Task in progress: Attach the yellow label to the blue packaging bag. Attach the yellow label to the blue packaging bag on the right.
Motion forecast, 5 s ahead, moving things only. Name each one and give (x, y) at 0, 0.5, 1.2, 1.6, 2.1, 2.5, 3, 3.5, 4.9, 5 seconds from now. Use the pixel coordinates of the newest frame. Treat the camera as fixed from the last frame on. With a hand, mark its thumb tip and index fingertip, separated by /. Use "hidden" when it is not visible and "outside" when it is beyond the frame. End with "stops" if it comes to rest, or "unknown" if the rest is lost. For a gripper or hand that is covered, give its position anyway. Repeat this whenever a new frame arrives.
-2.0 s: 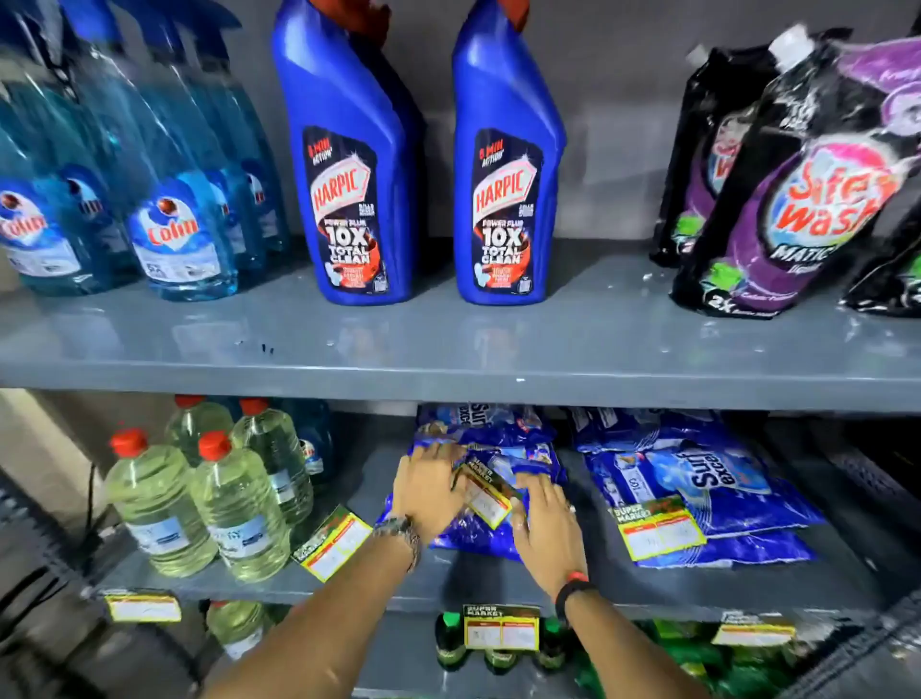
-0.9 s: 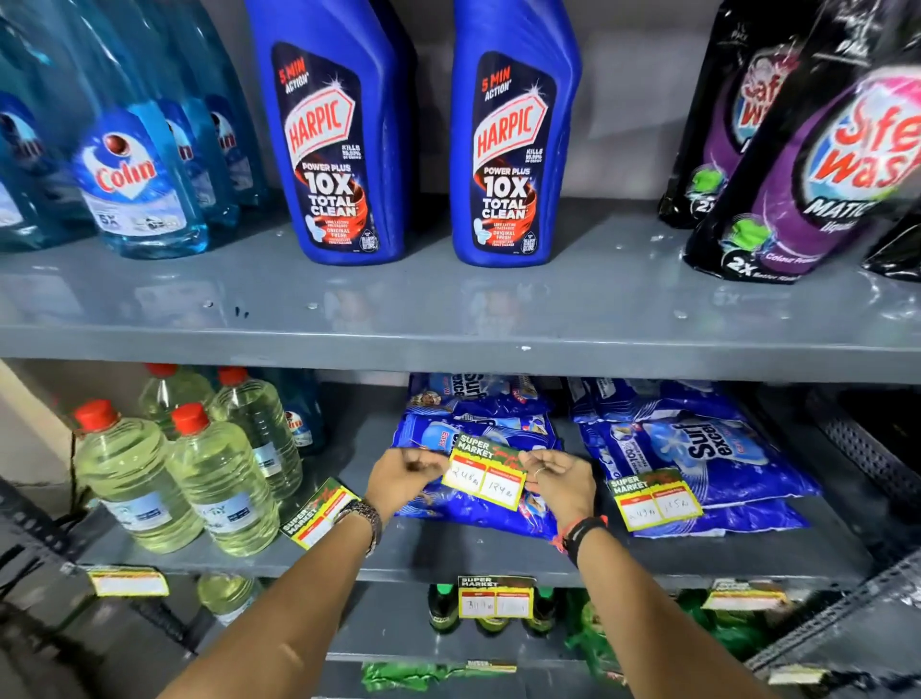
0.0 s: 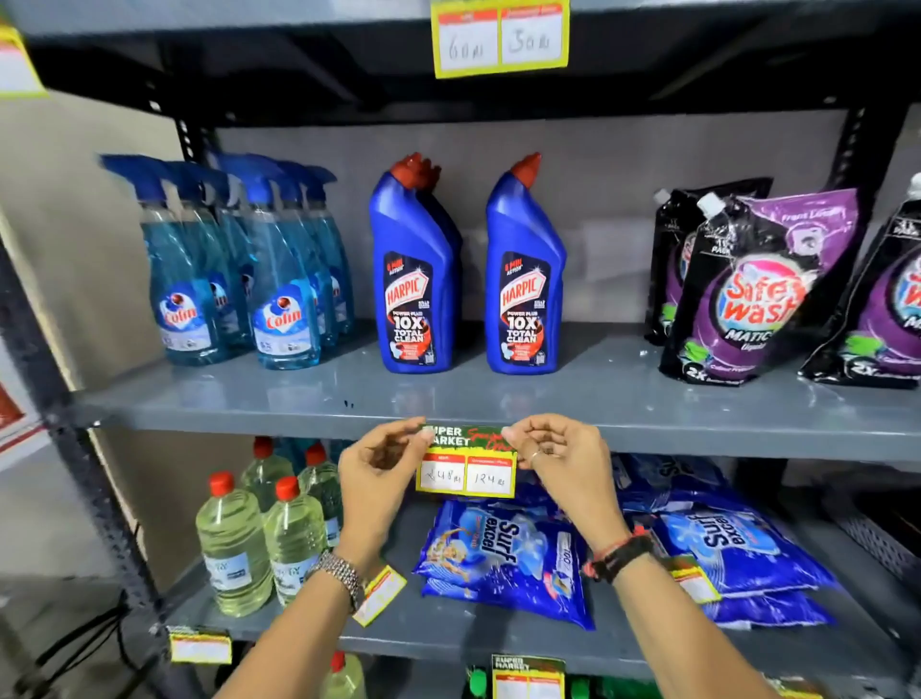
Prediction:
yellow supermarket price label: (692, 581) (692, 581) (692, 581) (692, 581) (692, 581) (672, 581) (669, 587) (678, 572) (859, 468) (860, 467)
left hand: (427, 436)/(427, 426) (425, 424)/(418, 421) (451, 413)/(452, 405) (434, 418)/(446, 402) (537, 530)/(546, 517) (602, 588)/(617, 589) (626, 569)/(630, 573) (643, 547)/(641, 545) (811, 442)/(814, 441) (812, 443)/(816, 443)
right hand: (504, 431)/(510, 435) (496, 425)/(501, 434) (456, 417)/(489, 397) (497, 423)/(494, 399) (618, 515)/(591, 483) (719, 590)/(714, 571) (697, 560)/(700, 563) (712, 550)/(710, 556) (897, 443)/(894, 448) (901, 444)/(897, 449)

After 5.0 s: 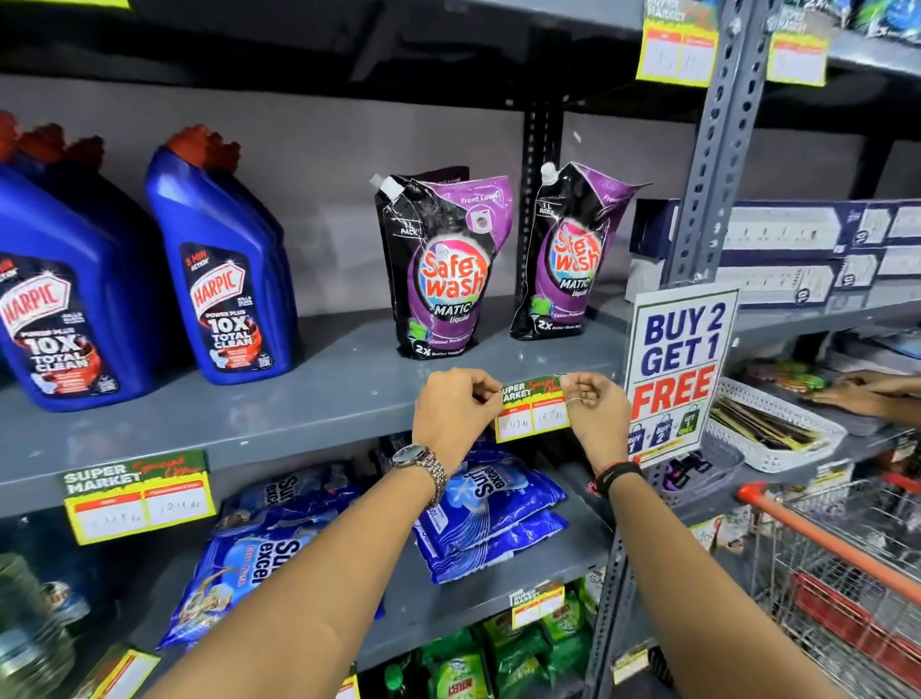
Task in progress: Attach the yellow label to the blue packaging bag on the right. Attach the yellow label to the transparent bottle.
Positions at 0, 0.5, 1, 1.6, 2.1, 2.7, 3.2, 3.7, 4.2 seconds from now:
yellow supermarket price label: (531, 408) (525, 409) (528, 407) (507, 420) hidden hidden hidden hidden hidden
yellow supermarket price label: (118, 674) (118, 674) (118, 674) (118, 674) (118, 674) outside (88, 694) (60, 673) outside
left hand: (498, 396)/(502, 395) (511, 387)/(507, 365) (498, 383)/(502, 364) (253, 453)/(263, 406) outside/(27, 667) outside outside outside outside
right hand: (564, 381)/(564, 385) (525, 380)/(537, 361) (564, 374)/(549, 361) (357, 410)/(339, 383) (91, 668)/(76, 630) (117, 661)/(112, 631) (122, 644)/(118, 639) (119, 625)/(129, 611) outside

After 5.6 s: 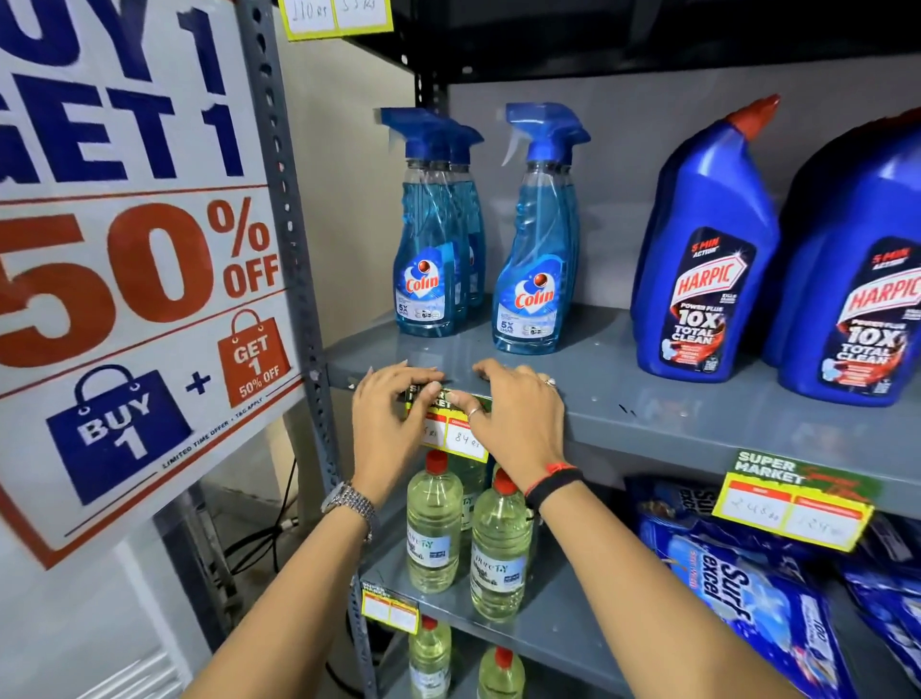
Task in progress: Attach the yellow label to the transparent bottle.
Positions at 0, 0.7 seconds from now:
left hand: (435, 381)/(443, 375) (385, 408)/(423, 369)
right hand: (457, 388)/(479, 364) (507, 401)/(486, 374)

